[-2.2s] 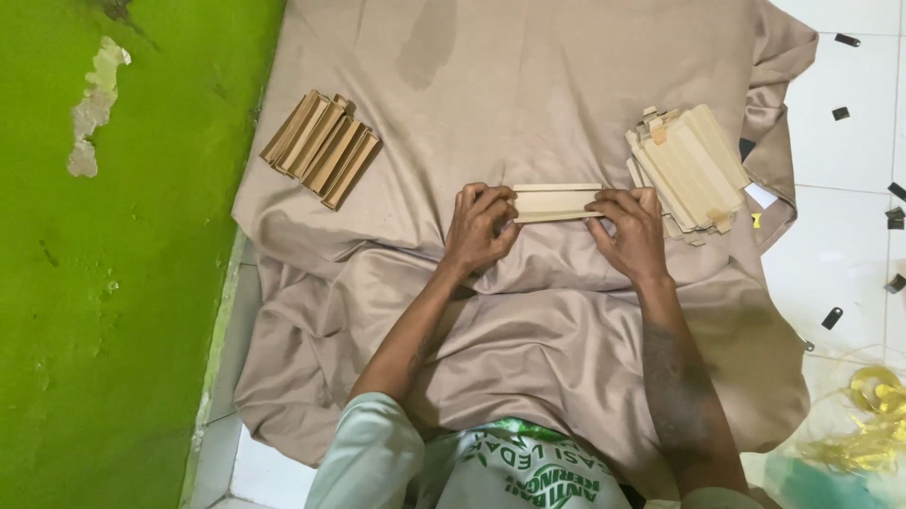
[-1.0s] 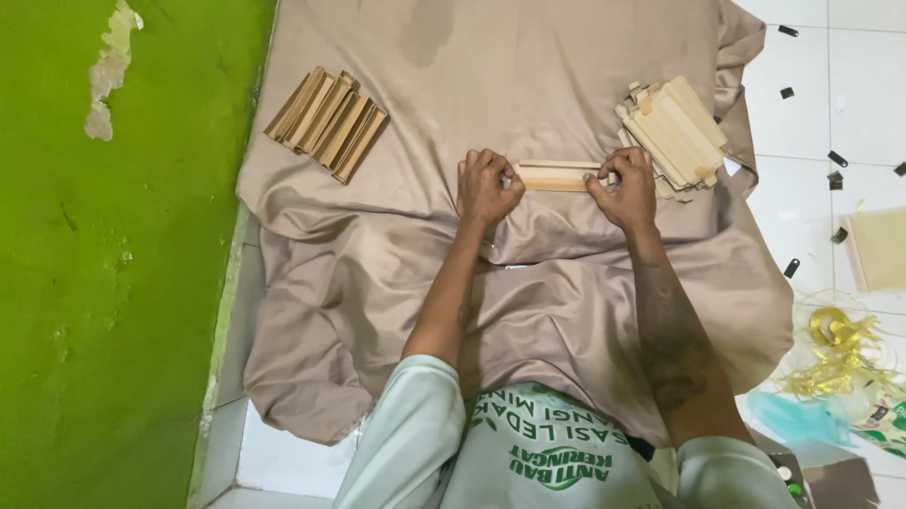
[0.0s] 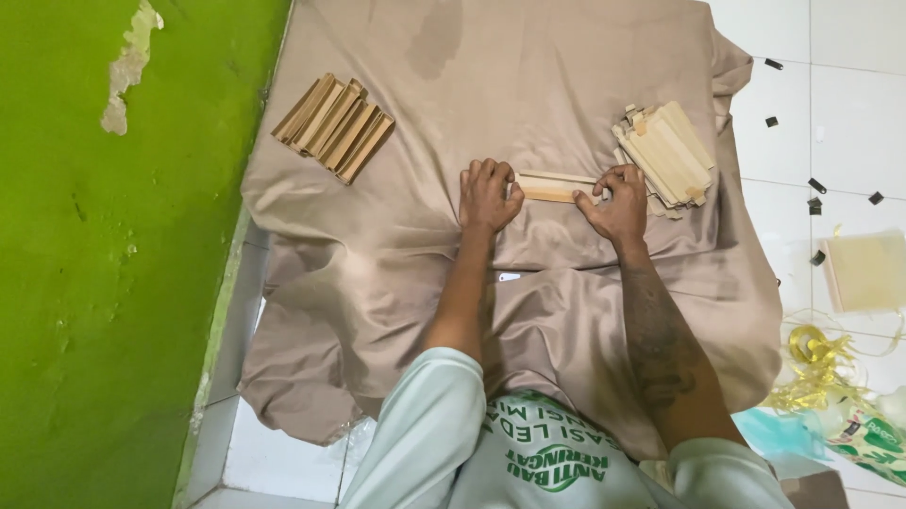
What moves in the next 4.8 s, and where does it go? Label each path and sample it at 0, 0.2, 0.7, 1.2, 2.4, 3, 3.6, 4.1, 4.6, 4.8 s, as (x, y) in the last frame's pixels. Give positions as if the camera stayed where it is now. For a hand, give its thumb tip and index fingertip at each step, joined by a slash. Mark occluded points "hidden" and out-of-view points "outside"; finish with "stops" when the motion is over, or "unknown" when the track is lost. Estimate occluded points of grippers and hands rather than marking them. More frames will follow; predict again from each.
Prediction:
brown cardboard box blank: (553, 188) (553, 187) (557, 186) (561, 188) (552, 170) (545, 165) (548, 160) (547, 164) (534, 179) (536, 167)
left hand: (516, 188)/(508, 182) (517, 188)/(507, 182) (519, 185)/(511, 181) (524, 197)/(520, 179) (521, 175)/(525, 175) (537, 192)/(536, 179) (534, 169)/(533, 171) (558, 175)/(540, 160) (521, 180)/(522, 161) (529, 181)/(529, 174)
right hand: (578, 195)/(598, 196) (576, 195)/(598, 196) (581, 188)/(600, 195) (591, 207)/(597, 198) (575, 182)/(573, 178) (562, 195)/(545, 179) (562, 180)/(562, 180) (566, 183)/(557, 180) (554, 196)/(544, 186) (535, 209)/(535, 197)

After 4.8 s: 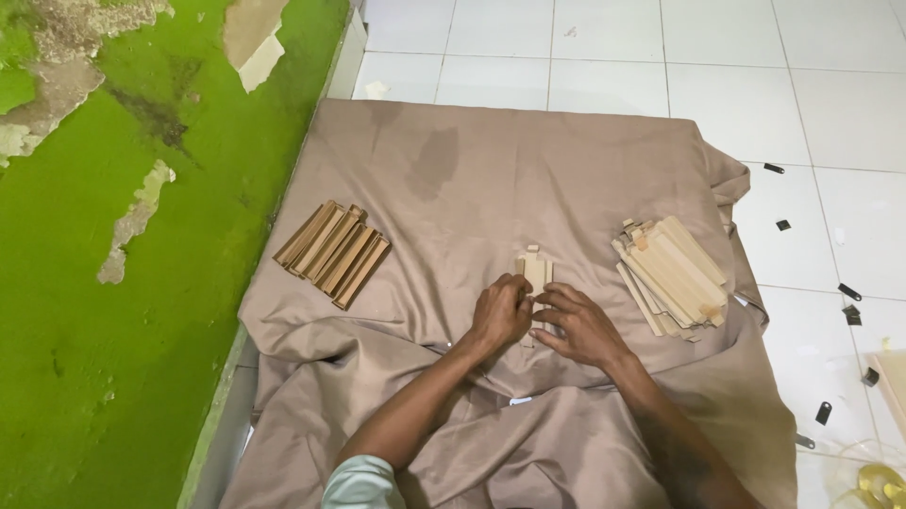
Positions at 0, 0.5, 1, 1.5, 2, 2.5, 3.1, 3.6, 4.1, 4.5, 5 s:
brown cardboard box blank: (534, 288) (548, 288) (550, 286) (551, 295) (550, 303) (551, 309) (552, 318) (553, 319) (551, 319) (554, 320) (549, 306)
left hand: (528, 302)/(527, 295) (529, 332)/(534, 307) (536, 320)/(543, 298) (536, 335)/(542, 283) (538, 350)/(537, 303) (536, 351)/(543, 296) (536, 358)/(552, 279) (540, 361)/(545, 273) (539, 359)/(537, 277) (541, 356)/(541, 283) (538, 346)/(544, 273)
right hand: (535, 332)/(534, 320) (554, 336)/(553, 307) (555, 321)/(553, 304) (557, 330)/(551, 282) (546, 334)/(552, 305) (544, 333)/(555, 272) (549, 319)/(559, 272) (548, 319)/(559, 275) (545, 318)/(554, 279) (544, 322)/(553, 283) (548, 347)/(540, 318)

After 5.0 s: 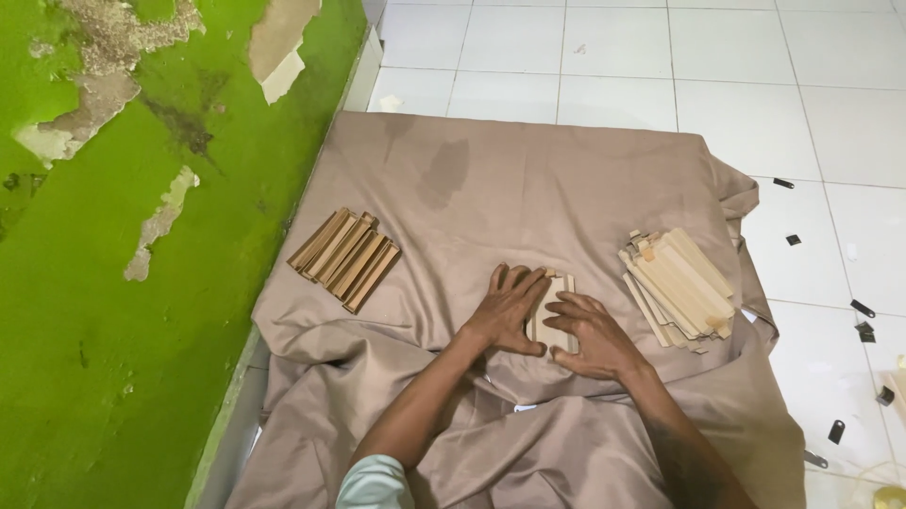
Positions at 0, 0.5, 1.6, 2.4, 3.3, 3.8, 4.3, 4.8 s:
brown cardboard box blank: (553, 314) (552, 317) (545, 319) (541, 298) (549, 294) stops
left hand: (542, 353)/(549, 282) (542, 331)/(544, 265) (546, 297)/(541, 286) (516, 281)/(505, 283) (526, 305)/(515, 293) (502, 297)/(511, 286) (499, 301)/(509, 299) (506, 300)/(508, 298)
right hand: (552, 355)/(545, 326) (551, 359)/(545, 327) (552, 355)/(556, 352) (554, 322)/(554, 314) (548, 329)/(557, 292) (590, 306)/(593, 301) (594, 319)/(586, 307) (589, 315)/(584, 312)

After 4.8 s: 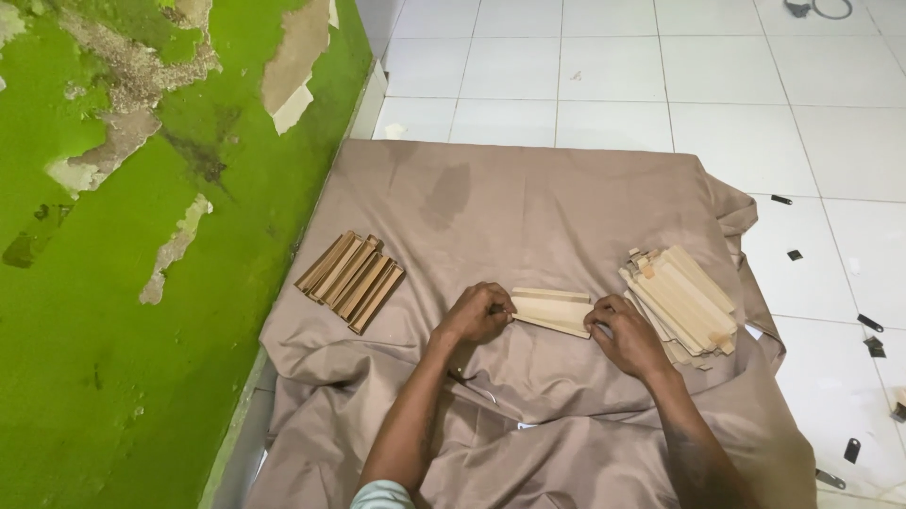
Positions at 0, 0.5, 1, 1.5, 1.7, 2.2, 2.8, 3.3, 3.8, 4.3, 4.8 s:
brown cardboard box blank: (551, 311) (550, 311) (551, 308) (551, 310) (550, 306) (551, 308) (550, 327) stops
left hand: (509, 318)/(511, 316) (513, 329)/(516, 323) (516, 318)/(511, 317) (517, 322)/(518, 317) (523, 321)/(523, 320) (536, 314)/(518, 318) (533, 321)/(531, 310) (535, 315)/(535, 308) (532, 324)/(533, 317) (512, 321)/(513, 319) (512, 322)/(516, 318)
right hand: (592, 332)/(587, 329) (581, 337)/(582, 329) (584, 333)/(590, 333) (581, 325)/(588, 316) (573, 332)/(566, 330) (572, 330)/(577, 331) (561, 322)/(563, 321) (568, 319)/(565, 304) (570, 327)/(569, 318) (583, 327)/(579, 321) (590, 324)/(581, 321)

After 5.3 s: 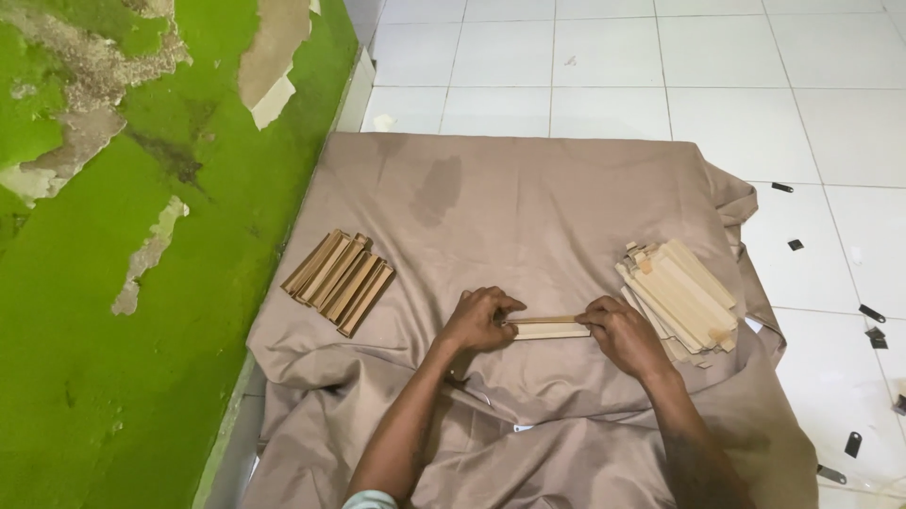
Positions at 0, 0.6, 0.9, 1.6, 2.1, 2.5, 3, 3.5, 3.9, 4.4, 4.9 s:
brown cardboard box blank: (549, 327) (547, 329) (552, 325) (544, 317) (545, 319) (547, 316) (547, 308) (524, 311) (528, 315) (532, 321) (546, 311)
left hand: (511, 330)/(521, 312) (508, 319)/(516, 320) (528, 341)/(529, 328) (518, 313)/(520, 318) (524, 324)/(524, 319) (531, 319)/(532, 315) (539, 315)/(537, 303) (558, 320)/(556, 299) (561, 321)/(562, 310) (566, 334)/(566, 317) (506, 306)/(501, 293)
right hand: (595, 330)/(580, 326) (581, 331)/(578, 322) (589, 325)/(589, 319) (563, 332)/(561, 324) (564, 328)/(563, 311) (574, 322)/(569, 314) (578, 316)/(576, 312) (572, 315)/(571, 295) (580, 317)/(576, 295) (571, 332)/(574, 308) (587, 320)/(576, 310)

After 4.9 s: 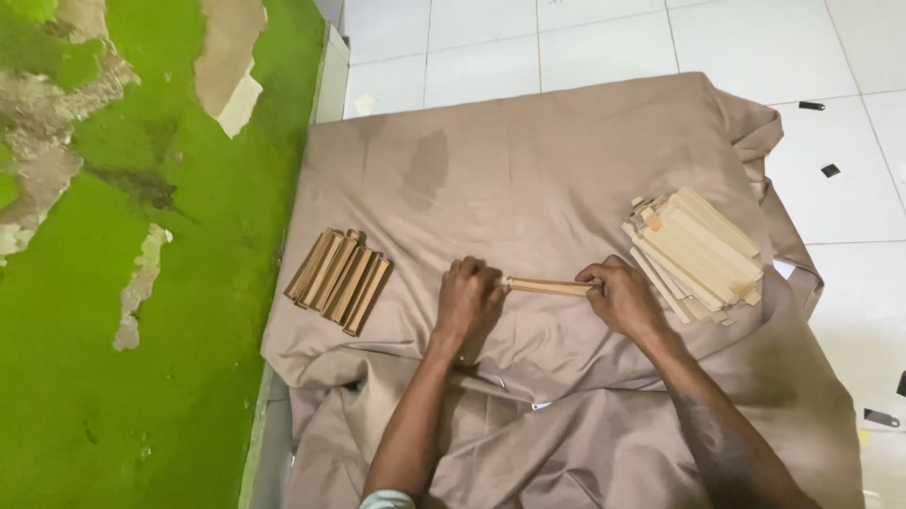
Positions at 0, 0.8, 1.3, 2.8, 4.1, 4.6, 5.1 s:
brown cardboard box blank: (549, 287) (542, 301) (545, 296) (554, 288) (545, 295) (458, 273) (336, 283)
left hand: (506, 287)/(499, 275) (510, 317)/(515, 300) (507, 297)/(515, 289) (517, 289)/(523, 282) (522, 300)/(514, 302) (428, 282)/(433, 289) (367, 286)/(331, 266)
right hand: (594, 290)/(581, 282) (589, 299)/(574, 290) (586, 296)/(574, 290) (571, 305)/(572, 274) (577, 304)/(572, 286) (573, 313)/(573, 286) (636, 279)/(650, 252)

